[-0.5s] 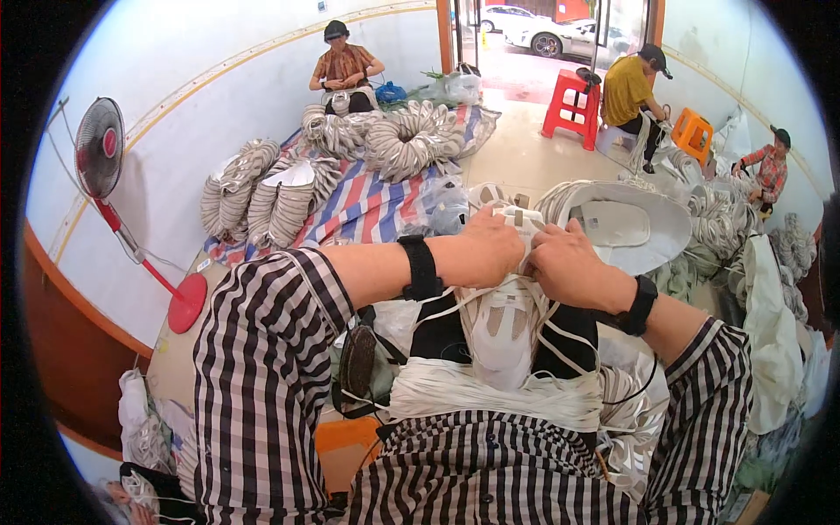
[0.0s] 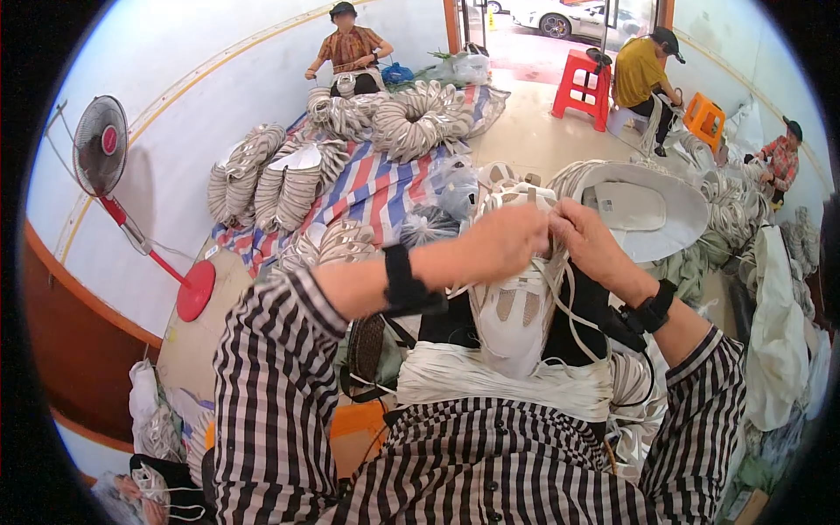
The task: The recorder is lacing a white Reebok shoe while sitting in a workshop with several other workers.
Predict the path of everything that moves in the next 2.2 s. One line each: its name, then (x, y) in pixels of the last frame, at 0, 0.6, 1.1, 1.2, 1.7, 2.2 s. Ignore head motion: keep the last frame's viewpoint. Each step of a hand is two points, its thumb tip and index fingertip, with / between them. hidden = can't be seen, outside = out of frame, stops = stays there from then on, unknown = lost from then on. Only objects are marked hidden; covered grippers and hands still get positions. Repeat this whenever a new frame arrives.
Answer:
white Reebok sneaker: (514, 286) (508, 302) (521, 296) (519, 287) (520, 284) (519, 279)
flat white shoelace: (551, 256) (519, 317) (553, 256) (551, 249) (547, 251) (545, 253)
left hand: (531, 256)/(532, 251) (578, 524)/(582, 513) (693, 160)/(682, 140) (606, 162)/(598, 140) (504, 251)/(508, 239) (480, 236)/(478, 233)
right hand: (549, 223)/(553, 230) (353, 233)/(357, 229) (558, 318)/(563, 300) (553, 319)/(562, 305) (607, 255)/(600, 253) (625, 262)/(617, 264)

